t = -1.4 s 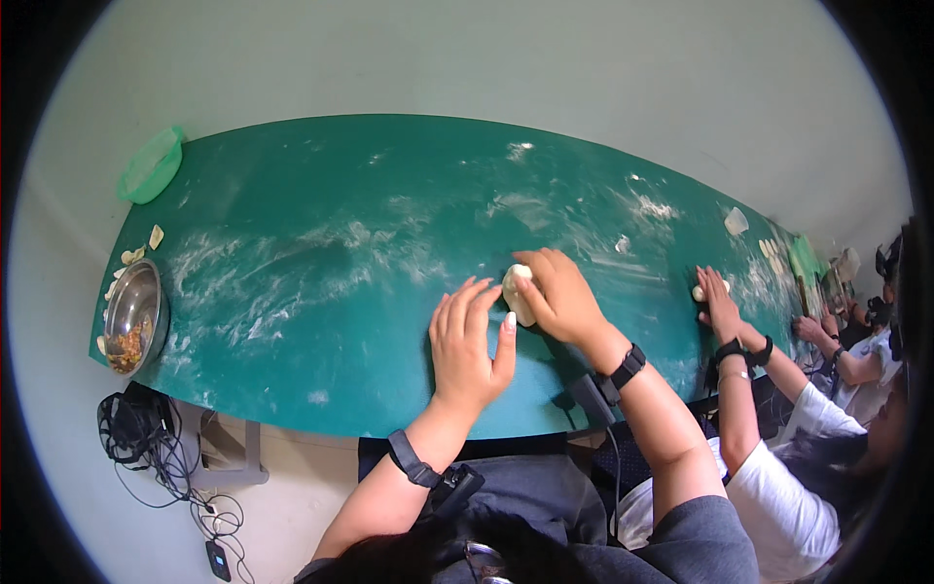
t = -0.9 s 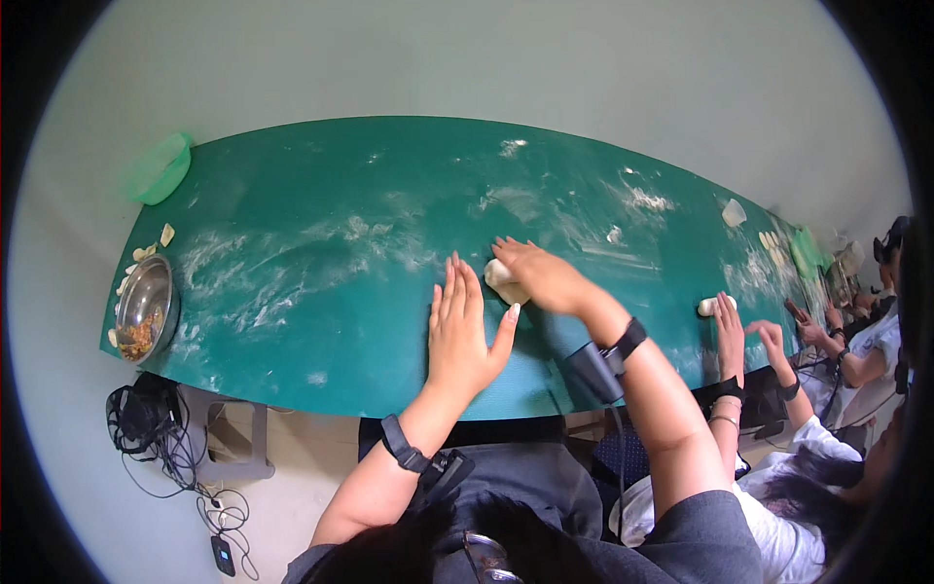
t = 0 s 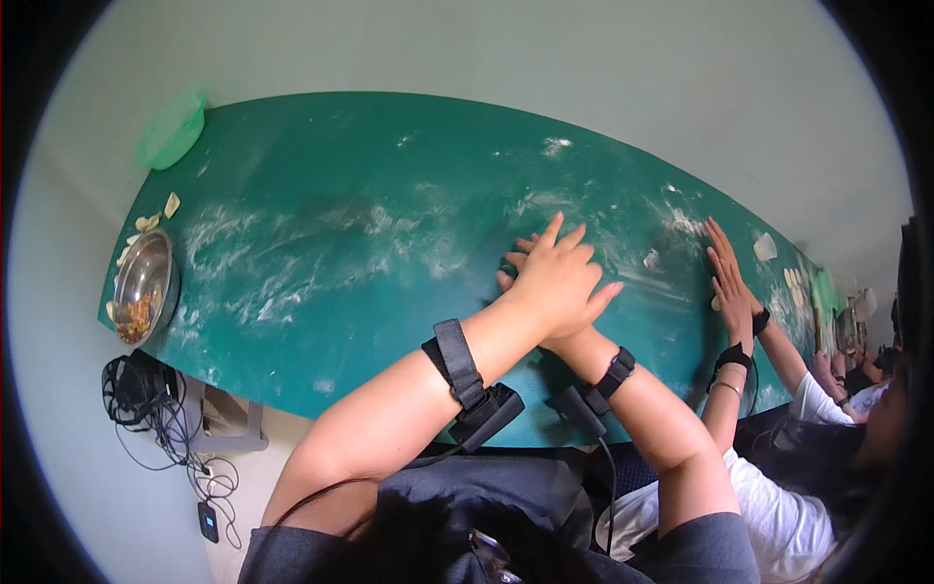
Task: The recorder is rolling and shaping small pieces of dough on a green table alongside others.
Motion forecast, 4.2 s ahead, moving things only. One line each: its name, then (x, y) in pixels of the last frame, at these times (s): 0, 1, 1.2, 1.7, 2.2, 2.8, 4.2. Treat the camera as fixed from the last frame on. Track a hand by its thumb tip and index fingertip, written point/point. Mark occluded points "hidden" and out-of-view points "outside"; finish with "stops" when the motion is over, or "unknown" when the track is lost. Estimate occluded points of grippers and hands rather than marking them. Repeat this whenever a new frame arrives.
piece of white dough: hidden (541, 303) (540, 297) (536, 273) (525, 291) hidden (540, 293)
left hand: (604, 293)/(586, 275) (595, 267)/(576, 254) (596, 258)/(579, 246) (538, 191)/(526, 164) (549, 224)/(541, 201) (613, 284)/(604, 267) (582, 267)/(572, 249)
right hand: (496, 291)/(513, 251) (488, 240)/(508, 192) (491, 234)/(509, 187) (515, 216)/(520, 214) (503, 301)/(537, 250) (520, 272)/(526, 256) (508, 236)/(514, 216)

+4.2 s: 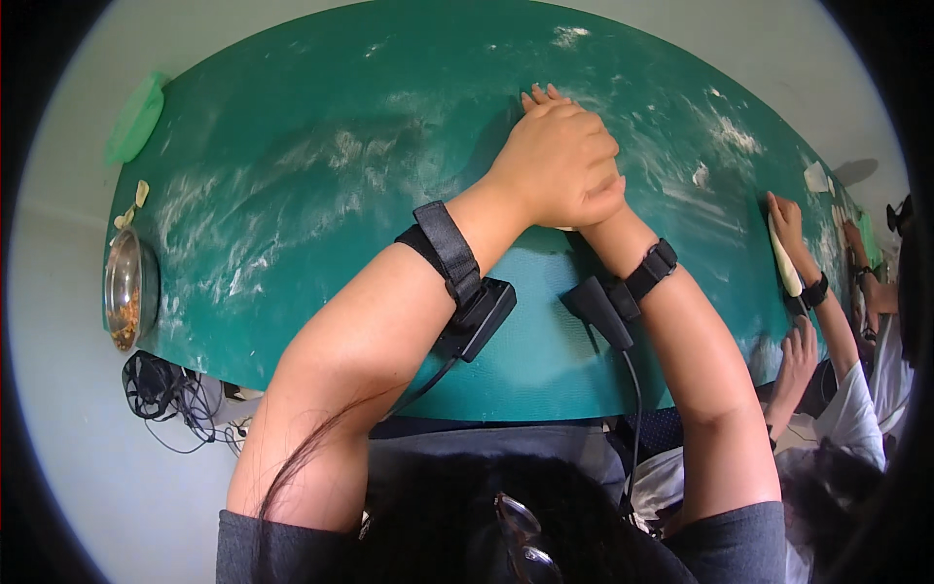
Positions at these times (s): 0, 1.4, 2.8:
piece of white dough: (562, 218) (578, 250) hidden
left hand: (615, 185)/(600, 161) (587, 200)/(591, 143) (613, 232)/(618, 204)
right hand: (516, 147)/(521, 121) (506, 263)/(530, 197) (466, 144)/(489, 78)

